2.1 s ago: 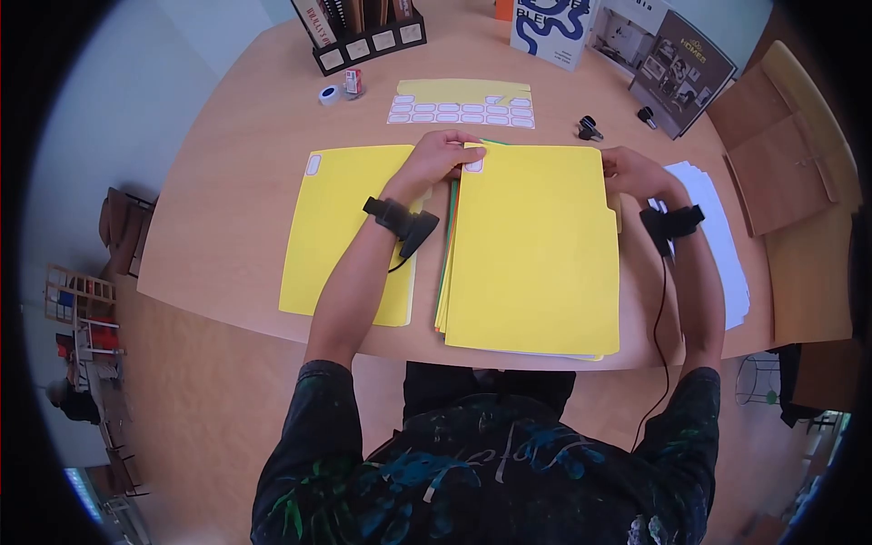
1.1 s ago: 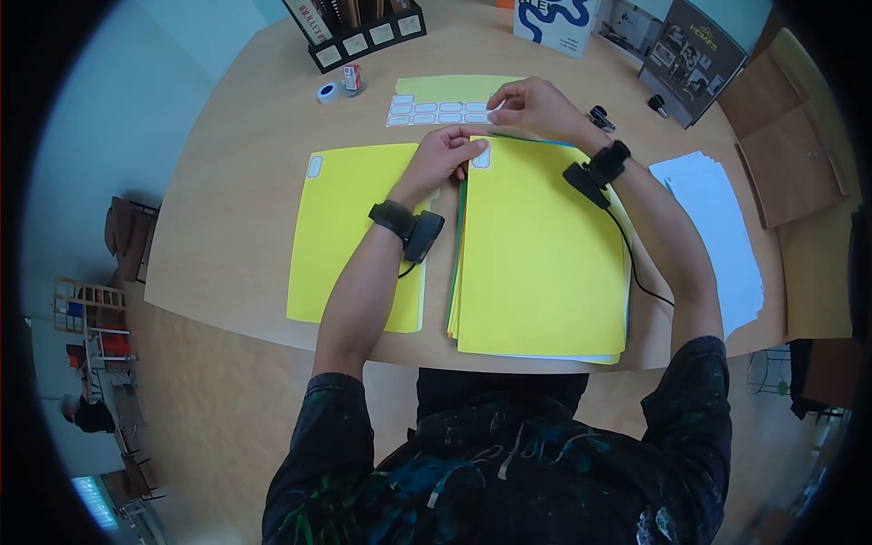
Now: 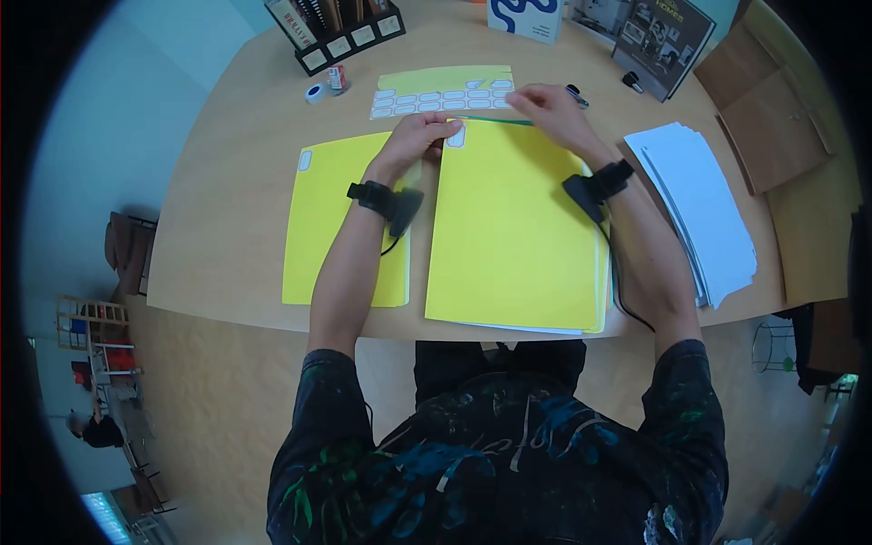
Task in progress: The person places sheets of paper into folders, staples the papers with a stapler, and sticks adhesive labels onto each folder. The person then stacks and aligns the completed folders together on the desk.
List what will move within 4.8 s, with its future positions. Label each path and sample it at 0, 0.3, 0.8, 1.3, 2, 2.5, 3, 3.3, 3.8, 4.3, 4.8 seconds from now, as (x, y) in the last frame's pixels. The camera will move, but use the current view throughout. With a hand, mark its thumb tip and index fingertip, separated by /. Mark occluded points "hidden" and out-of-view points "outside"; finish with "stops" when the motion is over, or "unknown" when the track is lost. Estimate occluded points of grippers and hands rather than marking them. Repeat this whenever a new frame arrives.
yellow file folder: (518, 225) (469, 222) (339, 218) (345, 218) (345, 218) (345, 218) (345, 218) (345, 218) (345, 218) hidden hidden
yellow file folder: hidden (521, 226) (521, 226) (521, 226) (514, 216) (511, 210) (519, 219) (531, 220) (439, 215) (434, 217) hidden
white paper sheets: (698, 211) (698, 211) (698, 211) (698, 211) (698, 211) (698, 211) (698, 211) (698, 211) (698, 211) (717, 210) (713, 196)
left hand: (460, 121)/(458, 124) (417, 84)/(421, 85) (285, 141)/(288, 150) (343, 118)/(334, 122) (456, 133)/(451, 118) (449, 110)/(448, 99) (469, 125)/(467, 113) (477, 117)/(480, 112) (435, 147)/(439, 138) (376, 275)/(365, 260) unknown
right hand: (511, 98)/(514, 102) (594, 94)/(583, 99) (570, 139)/(572, 135) (569, 141)/(576, 132) (580, 138)/(575, 130) (578, 139)/(576, 127) (586, 127)/(581, 128) (589, 128)/(584, 130) (633, 116)/(637, 119) (660, 163)/(666, 161) (677, 135)/(676, 127)

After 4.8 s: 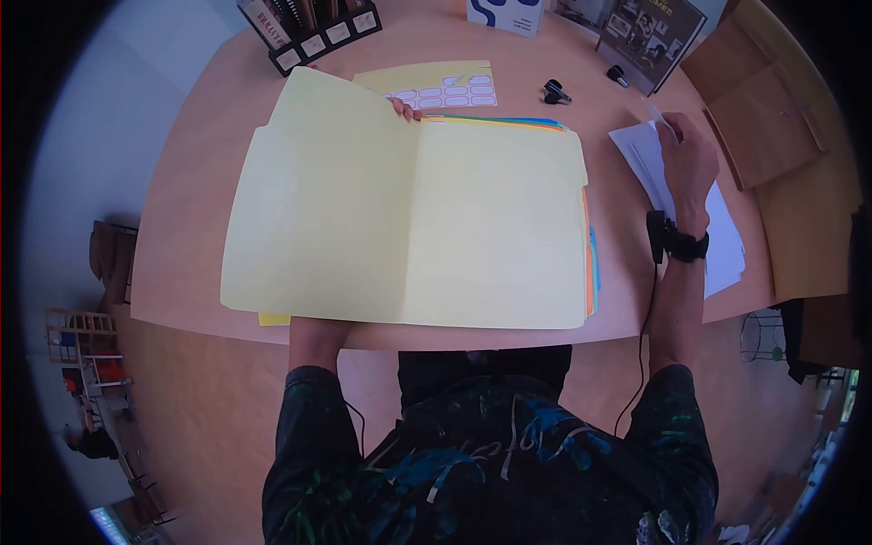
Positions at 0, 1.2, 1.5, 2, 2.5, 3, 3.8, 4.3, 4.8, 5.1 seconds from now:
yellow file folder: hidden (403, 221) (401, 221) (400, 220) (401, 220) (400, 223) (400, 220) (401, 222) (444, 211) (499, 227)
white paper sheets: (703, 198) (481, 222) (479, 223) (483, 226) (483, 226) (483, 226) (483, 226) (483, 226) (500, 236) hidden
small black stapler: (555, 93) (555, 93) (555, 93) (555, 93) (541, 76) (445, 107) (566, 86) stops
right hand: (664, 132)/(663, 124) (518, 272)/(492, 208) (515, 272)/(489, 207) (561, 90)/(571, 72) (526, 87)/(533, 75) (436, 127)/(442, 100) (548, 96)/(560, 82) (530, 120)/(529, 86) (518, 215)/(496, 171) (537, 220)/(523, 178)

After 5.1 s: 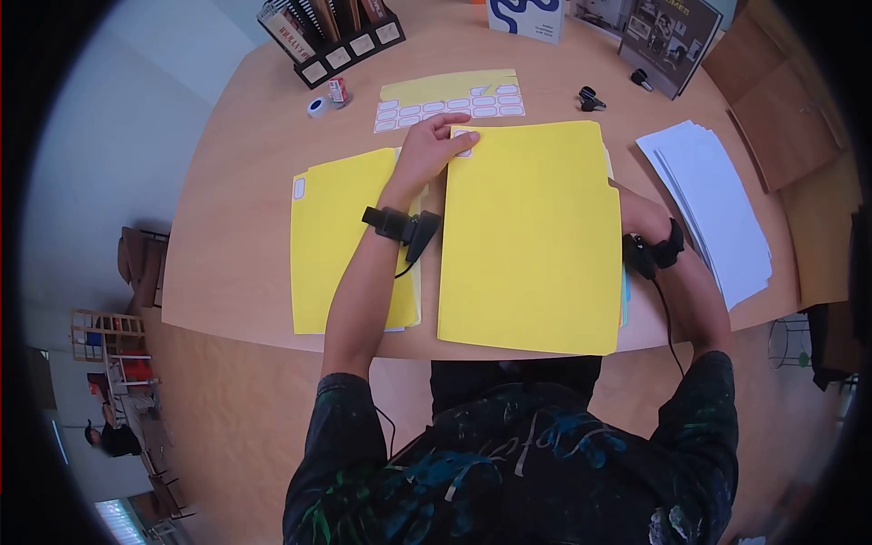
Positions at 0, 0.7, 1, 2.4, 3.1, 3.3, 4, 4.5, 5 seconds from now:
yellow file folder: (530, 238) (531, 240) (529, 239) (528, 241) (517, 229) (498, 192) (333, 249) stops
left hand: (475, 134)/(470, 123) (466, 140)/(469, 127) (466, 141)/(469, 129) (466, 140)/(472, 129) (462, 129)/(461, 117) (398, 78)/(410, 66) (282, 189)/(289, 185) (291, 171)/(278, 166) (466, 143)/(439, 149)
right hand: (567, 231)/(552, 189) (532, 92)/(532, 85) (495, 110)/(483, 89) (492, 128)/(501, 127) (584, 127)/(578, 137) (593, 124)/(582, 133) (579, 133)/(577, 141) stops

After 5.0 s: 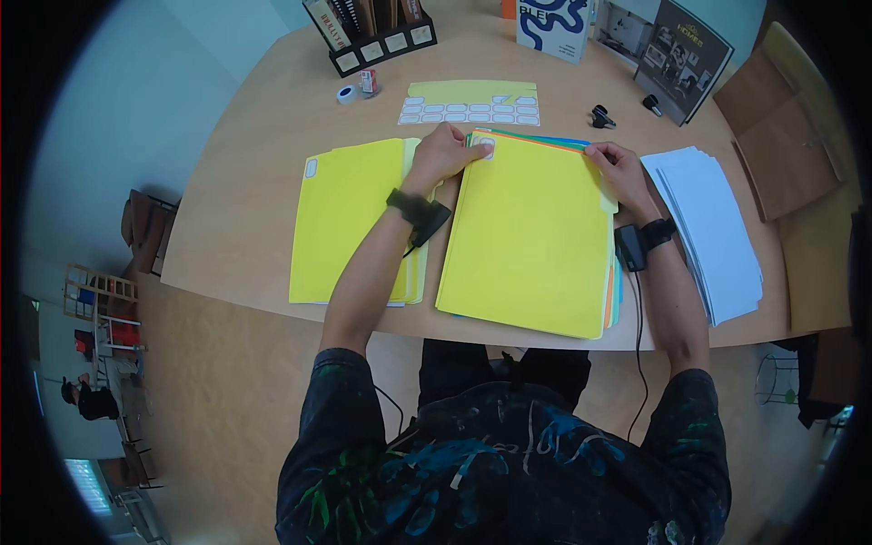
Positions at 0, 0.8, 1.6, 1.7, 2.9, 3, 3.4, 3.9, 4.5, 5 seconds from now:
yellow file folder: (530, 233) (512, 237) (540, 245) (540, 245) (459, 229) (460, 230) (455, 230) (448, 230) (442, 230) (453, 235)
white paper sheets: (708, 232) (708, 232) (708, 232) (708, 232) (708, 232) (720, 229) (722, 227) (521, 195) (520, 226) (526, 237)
left hand: (485, 142)/(460, 145) (466, 139)/(479, 124) (487, 148)/(489, 139) (487, 146)/(490, 137) (422, 146)/(435, 139) (397, 230)/(409, 221) unknown
right hand: (588, 148)/(586, 152) (593, 144)/(588, 146) (596, 147)/(598, 151) (597, 147)/(598, 152) (674, 165)/(684, 162) (669, 167)/(682, 167) (669, 157)/(676, 155) (580, 268)/(573, 259) (549, 276)/(532, 214) (558, 280)/(544, 223)

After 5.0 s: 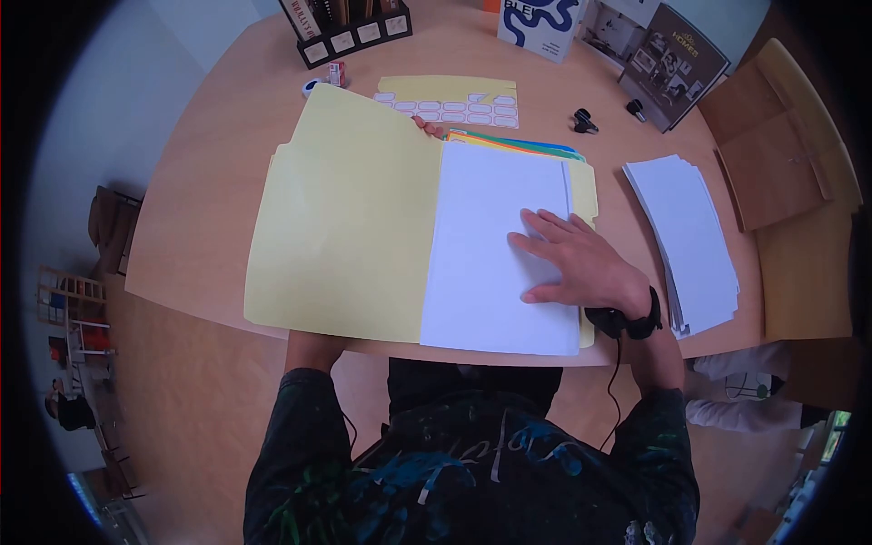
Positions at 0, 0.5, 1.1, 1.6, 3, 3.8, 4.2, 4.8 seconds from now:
yellow file folder: (421, 241) (423, 241) (424, 242) (424, 243) (477, 231) (525, 249) (520, 248) (518, 245)
white paper sheets: (500, 249) (503, 249) (503, 249) (503, 249) (519, 271) hidden hidden hidden
small black stapler: (583, 123) (583, 123) (515, 115) (516, 102) (580, 119) stops
left hand: (348, 308)/(340, 294) (350, 302)/(341, 287) (352, 301)/(342, 285) (350, 299)/(341, 281) (448, 140)/(441, 117) (465, 163)/(463, 138) (462, 159)/(461, 136) (462, 155)/(463, 130)
right hand: (534, 298)/(520, 237) (579, 131)/(591, 107) (505, 135)/(507, 110) (501, 119)/(514, 99) (541, 258)/(525, 202) (584, 197)/(579, 166) (506, 111)/(509, 101) (466, 122)/(465, 102)

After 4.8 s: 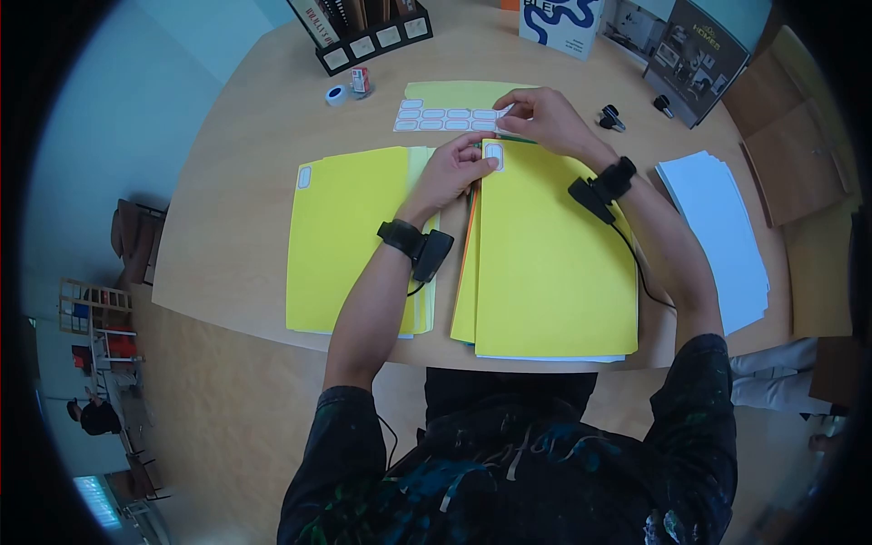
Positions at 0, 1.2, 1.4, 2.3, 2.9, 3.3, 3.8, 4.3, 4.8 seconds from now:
yellow file folder: (557, 251) (551, 252) (546, 239) (345, 239) stops
left hand: (499, 161)/(497, 135) (500, 164)/(495, 141) (493, 135)/(484, 118) (302, 148)/(293, 143) (457, 115)/(478, 127) (475, 121)/(486, 136) (496, 151)/(484, 137) (508, 168)/(492, 145) (502, 165)/(484, 149)
right hand: (501, 127)/(497, 106) (620, 152)/(606, 158) (632, 146)/(610, 152) (608, 165)/(603, 162) (609, 165)/(605, 163) (607, 167)/(604, 164) (607, 169)/(606, 166) (603, 170)/(606, 167) (608, 186)/(617, 169)

